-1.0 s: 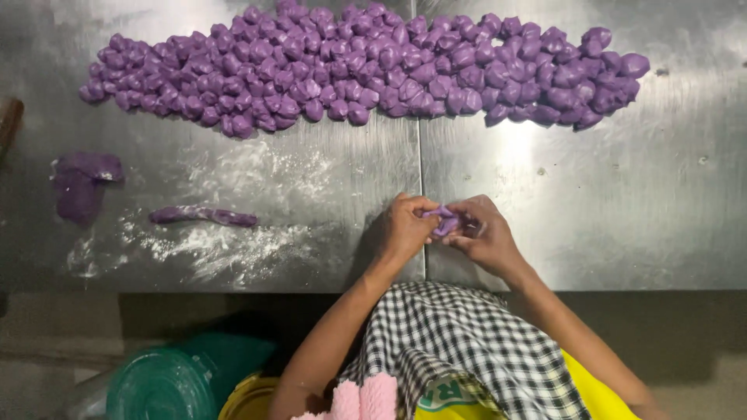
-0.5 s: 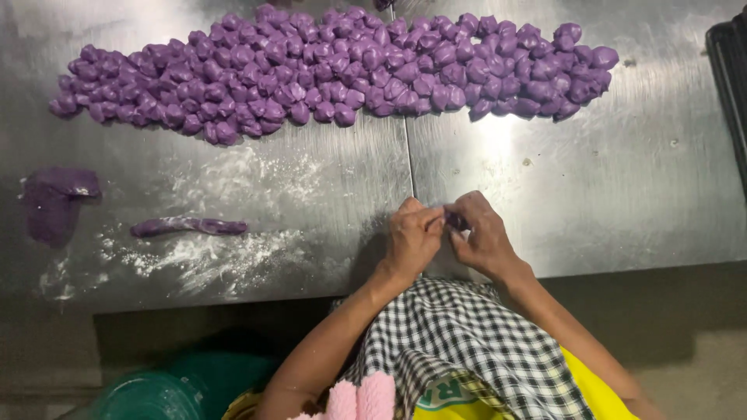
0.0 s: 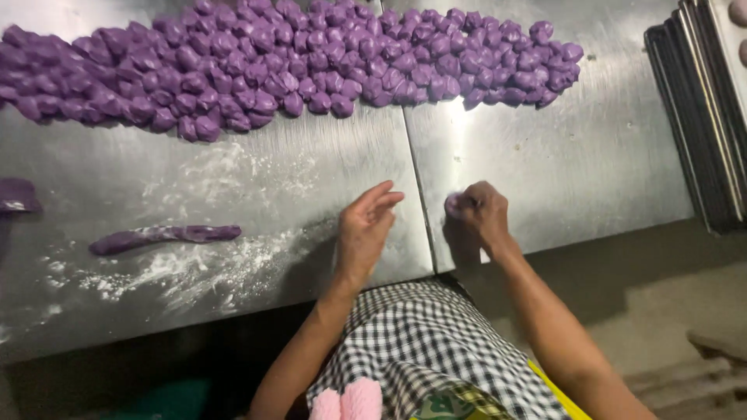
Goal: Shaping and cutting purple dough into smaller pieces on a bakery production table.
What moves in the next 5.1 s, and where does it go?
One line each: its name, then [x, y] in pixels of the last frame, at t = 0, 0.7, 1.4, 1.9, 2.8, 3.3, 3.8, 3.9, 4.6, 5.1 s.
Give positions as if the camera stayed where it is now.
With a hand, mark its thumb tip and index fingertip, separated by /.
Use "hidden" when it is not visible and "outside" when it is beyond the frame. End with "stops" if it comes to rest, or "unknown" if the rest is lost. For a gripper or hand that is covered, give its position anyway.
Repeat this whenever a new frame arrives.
small purple dough piece: [455, 207] [439, 209] [424, 211] [563, 161] hidden hidden hidden hidden hidden hidden
small purple dough piece: hidden hidden hidden hidden hidden hidden [335, 252] [313, 283] [139, 403] [169, 341]
thin purple dough rope: [166, 236] [166, 236] [166, 236] [166, 236] [166, 236] [166, 236] [166, 236] [166, 236] [116, 324] [90, 350]
left hand: [391, 214]/[391, 183] [352, 216]/[352, 202] [351, 222]/[354, 210] [316, 217]/[319, 205] [348, 125]/[348, 109] [370, 88]/[376, 69] [328, 260]/[324, 242] [311, 292]/[304, 273] [138, 413]/[131, 403] [170, 346]/[162, 331]
right hand: [460, 203]/[464, 198] [469, 155]/[500, 126] [423, 206]/[426, 188] [572, 166]/[568, 155] [410, 205]/[397, 190] [447, 221]/[439, 207] [397, 207]/[383, 202] [347, 226]/[336, 221] [183, 326]/[180, 310] [193, 316]/[177, 304]

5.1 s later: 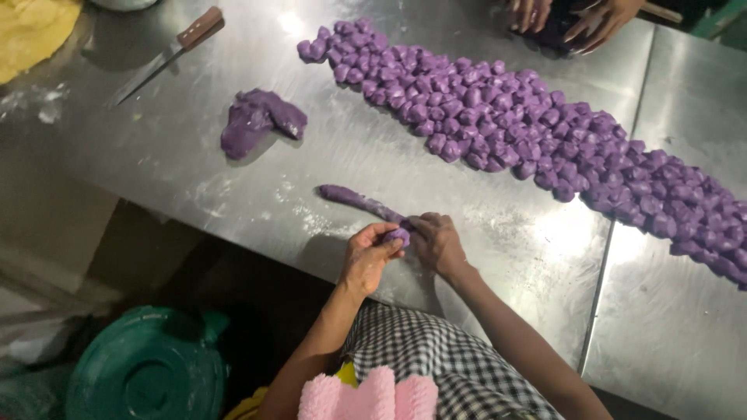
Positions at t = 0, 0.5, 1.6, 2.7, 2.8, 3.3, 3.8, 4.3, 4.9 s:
small purple dough piece: [397, 238] [387, 233] [722, 244] [725, 277] [728, 280] outside [713, 287] [734, 260] hidden
thin purple dough rope: [365, 203] [494, 152] stops
left hand: [398, 242]/[396, 228] [391, 229]/[391, 227] [727, 251]/[723, 228] [715, 297]/[715, 263] [720, 301]/[716, 274] [742, 291]/[734, 286] [694, 281]/[697, 281] [680, 250]/[696, 235] [679, 237]/[681, 227]
right hand: [413, 236]/[411, 220] [452, 225]/[453, 216] [728, 256]/[729, 227] [743, 283]/[746, 263] outside outside [720, 292]/[722, 277] [734, 279]/[731, 258] [722, 218]/outside

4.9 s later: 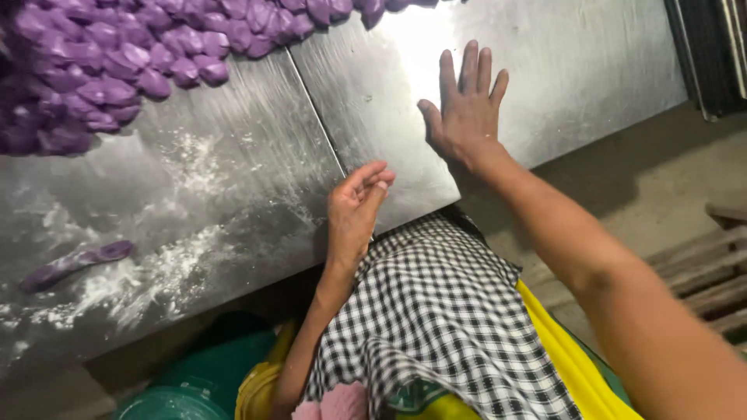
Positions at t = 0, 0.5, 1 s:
left hand: [382, 185]/[383, 166] [369, 186]/[370, 173] [353, 185]/[355, 173]
right hand: [424, 103]/[454, 53] [425, 115]/[456, 66] [546, 139]/[545, 140]

